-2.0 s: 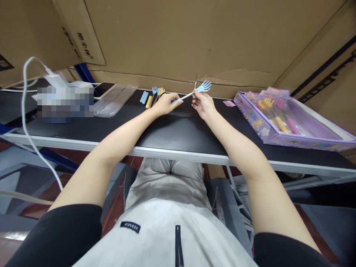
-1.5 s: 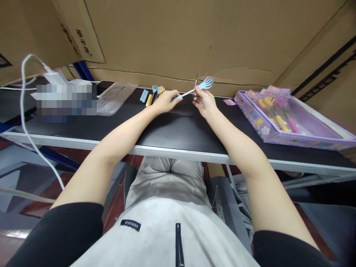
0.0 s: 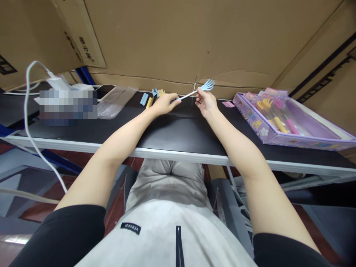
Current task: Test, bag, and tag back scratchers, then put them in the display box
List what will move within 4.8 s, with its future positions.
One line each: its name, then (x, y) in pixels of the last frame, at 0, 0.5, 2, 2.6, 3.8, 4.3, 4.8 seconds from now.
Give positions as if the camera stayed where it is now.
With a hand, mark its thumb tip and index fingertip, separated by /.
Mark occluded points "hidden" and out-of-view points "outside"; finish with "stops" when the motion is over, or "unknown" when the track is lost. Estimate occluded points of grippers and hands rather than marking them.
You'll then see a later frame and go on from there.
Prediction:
blue telescopic back scratcher: (192, 93) (193, 93) (201, 90) (201, 92) (200, 90) (192, 95) (188, 97)
left hand: (181, 101)/(177, 105) (182, 102)/(177, 105) (167, 98)/(164, 102) (165, 100)/(159, 103) (164, 99)/(159, 102) (174, 103)/(170, 106) (178, 103)/(174, 108)
right hand: (192, 81)/(199, 92) (192, 82)/(199, 92) (231, 73)/(233, 86) (237, 74)/(235, 89) (229, 70)/(227, 88) (196, 81)/(203, 95) (186, 85)/(195, 98)

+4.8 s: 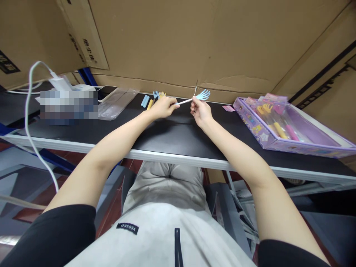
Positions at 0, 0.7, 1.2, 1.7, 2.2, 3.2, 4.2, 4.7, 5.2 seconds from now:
blue telescopic back scratcher: (189, 100) (189, 99) (195, 92) (202, 92) (199, 93) (193, 96) (190, 98) (198, 90) (201, 92)
left hand: (178, 106)/(174, 110) (179, 104)/(175, 107) (166, 97)/(164, 101) (159, 97)/(158, 101) (157, 100)/(154, 103) (169, 100)/(168, 103) (175, 101)/(174, 105) unknown
right hand: (187, 89)/(195, 101) (187, 88)/(196, 99) (218, 75)/(216, 88) (239, 80)/(241, 91) (235, 77)/(236, 93) (207, 82)/(212, 97) (191, 85)/(198, 98) (237, 75)/(234, 90) (243, 87)/(245, 93)

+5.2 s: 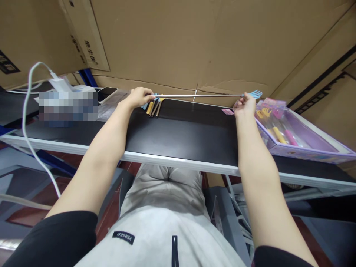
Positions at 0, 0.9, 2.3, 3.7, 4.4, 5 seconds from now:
blue telescopic back scratcher: (201, 96) (193, 102) (192, 109) stops
left hand: (154, 97)/(154, 100) (181, 106)/(180, 110) (192, 110)/(189, 108) unknown
right hand: (242, 91)/(244, 97) (191, 90)/(199, 100) (199, 111)/(197, 113) (201, 110)/(200, 111) stops

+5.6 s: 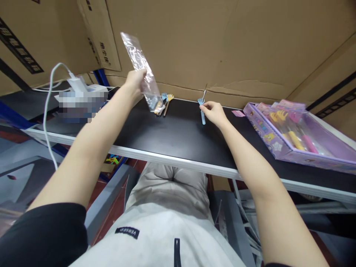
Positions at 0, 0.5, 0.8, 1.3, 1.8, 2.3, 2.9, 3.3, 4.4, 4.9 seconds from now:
blue telescopic back scratcher: (202, 111) (202, 111) (202, 111) (202, 111) (202, 111) (202, 111) (202, 111) (203, 111) (200, 109) (195, 110)
clear plastic sleeve bag: (142, 73) (157, 80) (166, 98) (167, 108) (161, 106) (159, 106) (164, 107) (159, 105) (154, 101) (153, 101)
left hand: (148, 68)/(148, 70) (163, 78)/(166, 80) unknown
right hand: (199, 106)/(198, 109) (187, 110)/(190, 107) (196, 112)/(198, 110) (193, 112)/(195, 110) (187, 115)/(192, 113) (184, 112)/(182, 111) (189, 109)/(187, 111) (205, 117)/(203, 114) (208, 109)/(211, 108) (203, 112)/(206, 111)

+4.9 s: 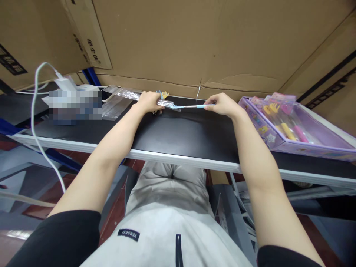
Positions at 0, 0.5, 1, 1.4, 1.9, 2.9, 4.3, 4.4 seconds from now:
blue telescopic back scratcher: (190, 107) (183, 105) (176, 106) (170, 107) (163, 106) (162, 106) (182, 114) (181, 113)
clear plastic sleeve bag: (147, 99) (152, 102) (157, 103) (160, 105) (160, 105) (161, 105) (182, 116) (181, 114)
left hand: (162, 108)/(159, 104) (167, 110)/(166, 103) (171, 110)/(170, 107) (172, 110)/(172, 108) (171, 110)/(173, 108) (172, 110)/(175, 110) (176, 114)/(188, 115) (171, 112)/(185, 113)
right hand: (199, 108)/(202, 107) (195, 108)/(194, 107) (189, 110)/(187, 109) (184, 113)/(185, 108) (185, 112)/(184, 113) (180, 116)/(186, 116) (207, 115)/(207, 118) (207, 115)/(207, 118)

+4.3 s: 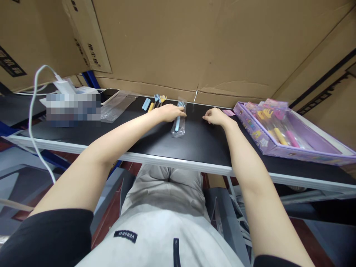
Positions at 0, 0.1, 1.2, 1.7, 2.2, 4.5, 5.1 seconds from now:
blue telescopic back scratcher: (179, 117) (178, 116) (176, 116) (174, 115) (173, 115) hidden (161, 120)
clear plastic sleeve bag: (179, 119) (178, 117) (176, 117) (174, 116) (173, 116) hidden (163, 120)
small pink tag: (229, 113) (229, 113) (229, 113) (227, 111) (225, 101) (201, 103) (200, 105)
left hand: (173, 117)/(185, 118) (168, 115)/(182, 116) (177, 120)/(180, 120) (173, 120)/(178, 119) (173, 120)/(177, 119) unknown
right hand: (203, 118)/(204, 121) (204, 118)/(204, 121) (231, 110)/(234, 112) (229, 117)/(230, 117) (222, 105)/(226, 105) (201, 107)/(204, 105) (200, 109)/(202, 106)

